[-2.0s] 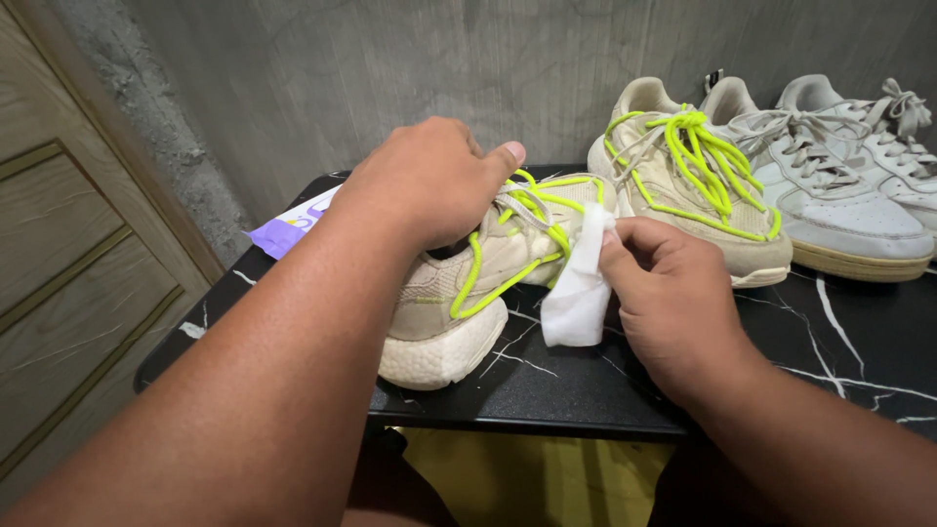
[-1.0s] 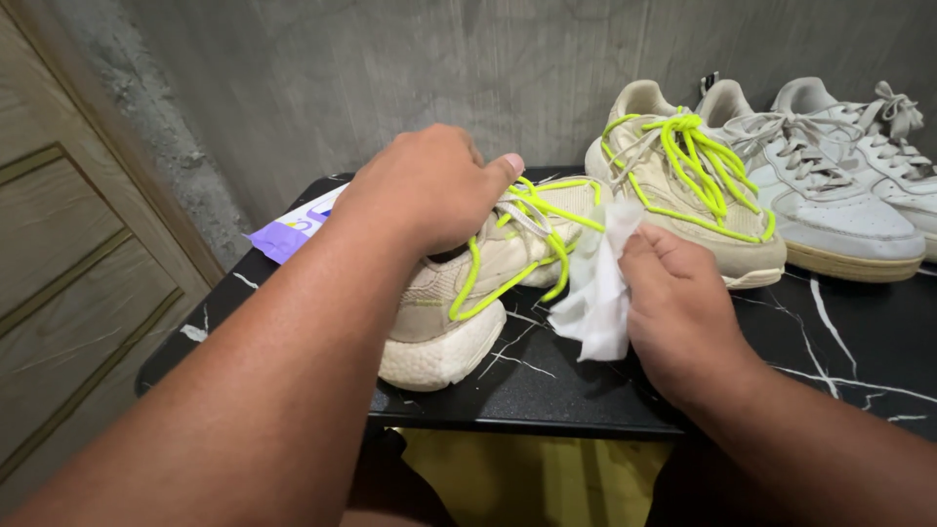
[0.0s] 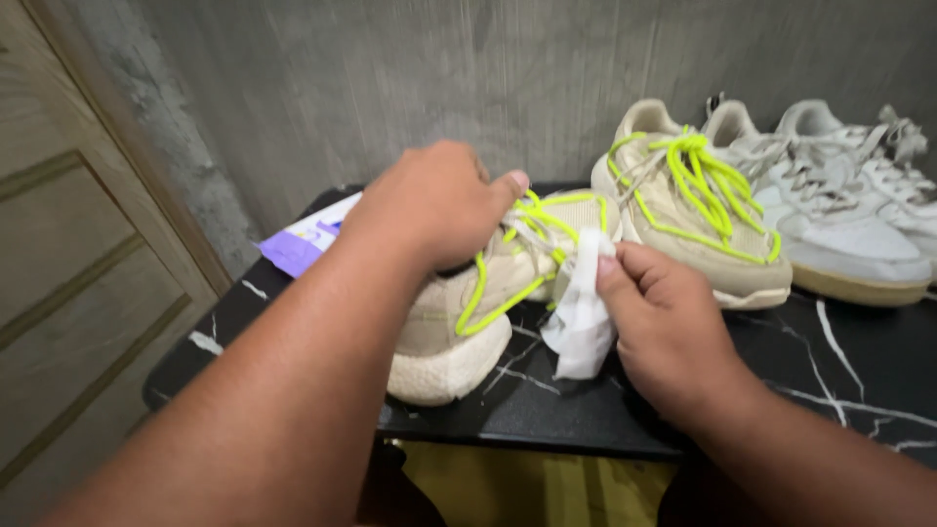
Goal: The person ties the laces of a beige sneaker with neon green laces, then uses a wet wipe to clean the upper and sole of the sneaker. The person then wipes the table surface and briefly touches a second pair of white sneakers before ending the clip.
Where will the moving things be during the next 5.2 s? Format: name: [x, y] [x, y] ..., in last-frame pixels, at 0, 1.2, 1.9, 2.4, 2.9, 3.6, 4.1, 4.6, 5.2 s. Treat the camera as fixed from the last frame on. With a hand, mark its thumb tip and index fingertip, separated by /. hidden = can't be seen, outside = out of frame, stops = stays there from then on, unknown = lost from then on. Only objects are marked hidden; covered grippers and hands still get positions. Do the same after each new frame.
beige sneaker with neon green laces: [498, 283] [491, 273] [455, 220] [456, 234] [468, 224] [459, 226] [473, 233] [504, 222] [503, 254]
white wet wipe: [583, 307] [606, 288] [618, 156] [540, 194] [699, 166] [519, 251] [654, 192] [598, 219] [638, 217]
left hand: [521, 182]/[477, 204] [472, 236]/[361, 141] [385, 218]/[405, 227] [383, 215]/[406, 237] [378, 207]/[413, 227] [379, 204]/[413, 236] [413, 212]/[327, 167] [490, 283]/[501, 242] [515, 227]/[471, 164]
right hand: [596, 264]/[568, 272] [635, 252]/[605, 251] [625, 177]/[625, 165] [529, 257]/[513, 229] [744, 142]/[702, 146] [542, 235]/[526, 253] [680, 160]/[658, 167] [605, 200]/[587, 178] [665, 181]/[656, 187]

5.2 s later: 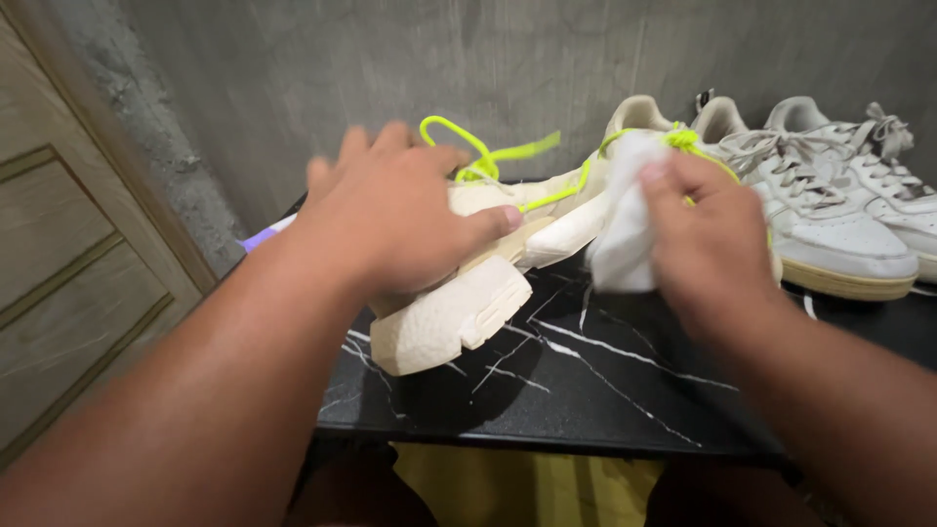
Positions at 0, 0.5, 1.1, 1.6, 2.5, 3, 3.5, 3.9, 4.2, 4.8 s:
beige sneaker with neon green laces: [490, 252] [468, 257] [472, 251] [463, 269] [477, 262] [469, 255] [470, 256] [458, 241] [454, 252] [487, 222]
white wet wipe: [627, 212] [492, 181] [631, 142] [518, 201] [542, 190] [560, 200] [531, 182] [516, 189] [433, 201] [355, 292]
left hand: [502, 224]/[458, 161] [458, 163]/[447, 196] [468, 153]/[446, 202] [482, 152]/[458, 218] [483, 151]/[450, 228] [400, 126]/[406, 116] [370, 230]/[406, 234] [349, 224]/[421, 231] stops
right hand: [653, 176]/[644, 182] [503, 236]/[491, 217] [662, 73]/[631, 96] [502, 266]/[490, 232] [553, 214]/[538, 181] [576, 206]/[567, 172] [535, 216]/[535, 186] [536, 214]/[520, 172] [482, 252]/[458, 226] [435, 333]/[394, 305]

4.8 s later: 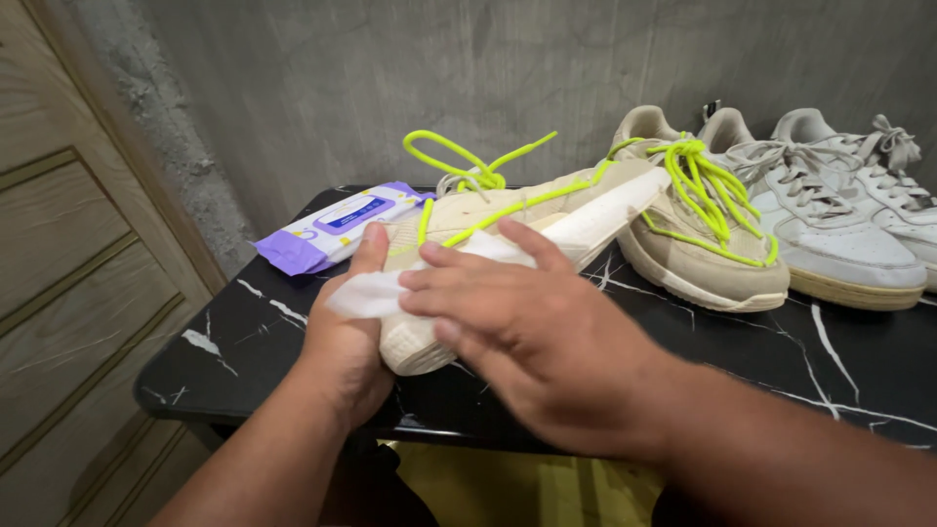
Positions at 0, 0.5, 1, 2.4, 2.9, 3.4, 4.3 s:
beige sneaker with neon green laces: [505, 227] [517, 232] [497, 251] [498, 264] [477, 270] [472, 268] [500, 251]
white wet wipe: [378, 293] [371, 348] [619, 188] [579, 189] [492, 191] [473, 193] [562, 164]
right hand: [455, 335]/[415, 306] [414, 359]/[396, 351] [681, 126]/[632, 123] [624, 98]/[590, 114] [484, 252]/[473, 240] [488, 245]/[478, 240] [596, 185]/[592, 179]

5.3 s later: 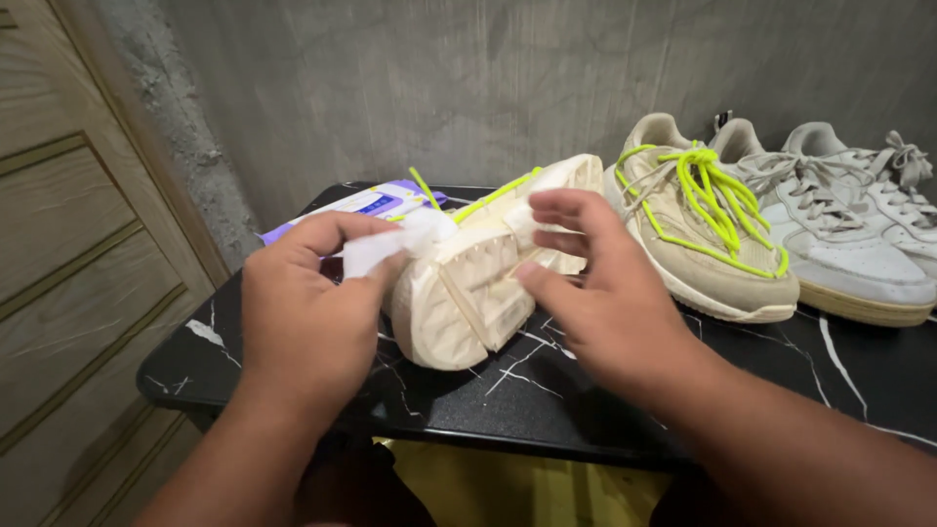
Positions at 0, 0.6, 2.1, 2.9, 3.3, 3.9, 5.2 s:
beige sneaker with neon green laces: [495, 263] [512, 254] [533, 253] [527, 247] [458, 244] [497, 259] [480, 285]
white wet wipe: [398, 244] [429, 253] [492, 222] [460, 168] [549, 189] [678, 220] [555, 246]
left hand: [406, 248]/[404, 223] [422, 289]/[432, 242] [505, 255]/[498, 219] [474, 130]/[457, 161] [650, 228]/[615, 238] [457, 298]/[435, 235] [446, 312]/[408, 236]
right hand: [521, 275]/[530, 209] [559, 279]/[551, 260] [568, 274]/[554, 284] [580, 270]/[561, 280] [610, 264]/[587, 257] [671, 235]/[672, 210] [572, 269]/[572, 288]

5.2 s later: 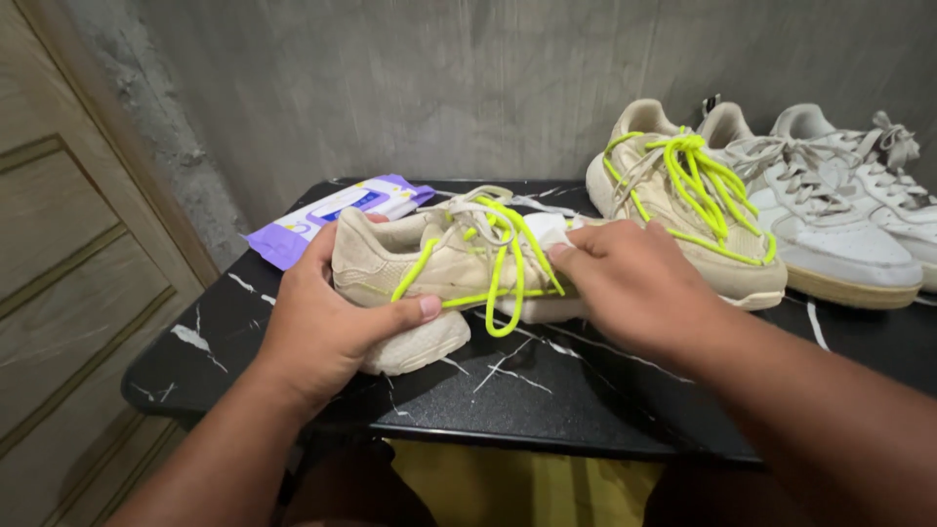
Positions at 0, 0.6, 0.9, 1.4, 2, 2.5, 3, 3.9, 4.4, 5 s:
beige sneaker with neon green laces: [468, 275] [469, 253] [475, 249] [475, 252] [468, 223] stops
white wet wipe: [546, 233] [581, 224] [578, 215] [599, 229] [681, 177] [606, 174] [613, 184] [581, 205] [625, 188] [626, 198]
left hand: [434, 303]/[394, 227] [409, 269]/[361, 210] [410, 290]/[356, 205] [428, 323]/[334, 190] [383, 245]/[338, 231] [388, 242]/[350, 236] [387, 239]/[349, 235] [390, 244]/[351, 239] [396, 245]/[351, 241] [396, 249]/[352, 237]
right hand: [563, 256]/[565, 276] [579, 247]/[588, 255] [622, 216]/[584, 222] [614, 280]/[605, 241] [713, 160]/[706, 162] [585, 200]/[581, 174] [617, 195]/[629, 155] [591, 221]/[588, 205] [621, 187]/[633, 179] [639, 202]/[642, 185]

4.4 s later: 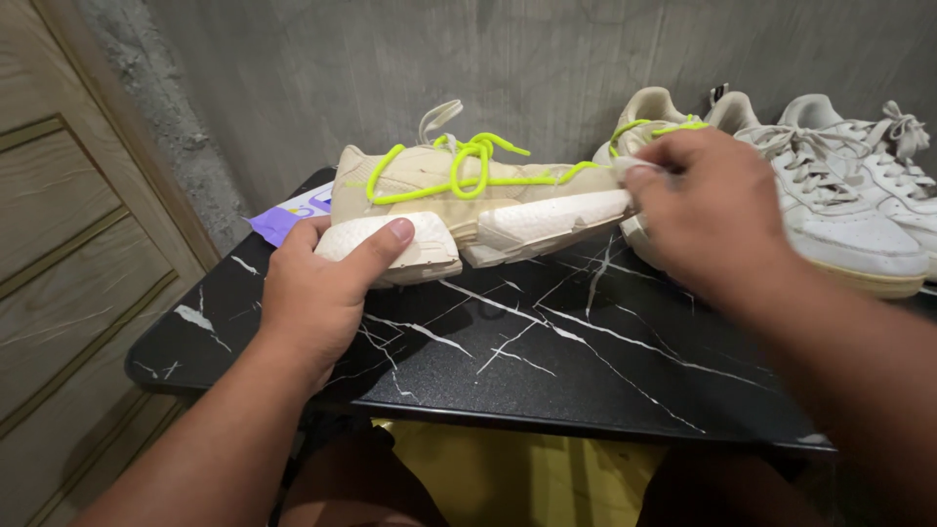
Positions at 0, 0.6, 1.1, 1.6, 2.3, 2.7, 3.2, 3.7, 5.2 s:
beige sneaker with neon green laces: [471, 208] [469, 204] [472, 202] [471, 201] [456, 201] [465, 204] [478, 242] [467, 243] [468, 232]
white wet wipe: [632, 171] [633, 182] [650, 175] [643, 187] [498, 216] [560, 139] [583, 221] [600, 218] [559, 149]
left hand: [400, 225]/[354, 222] [399, 229]/[355, 218] [402, 232]/[355, 220] [401, 233]/[352, 219] [407, 233]/[345, 225] [406, 239]/[349, 218] [423, 283]/[364, 211] [349, 202]/[361, 195] [409, 333]/[346, 181]
right hand: [629, 170]/[640, 162] [646, 186]/[650, 168] [655, 189]/[662, 177] [635, 198]/[645, 180] [504, 218]/[491, 207] [581, 165]/[589, 153] [595, 221]/[602, 224] [612, 222]/[621, 220] [560, 162]/[578, 152]

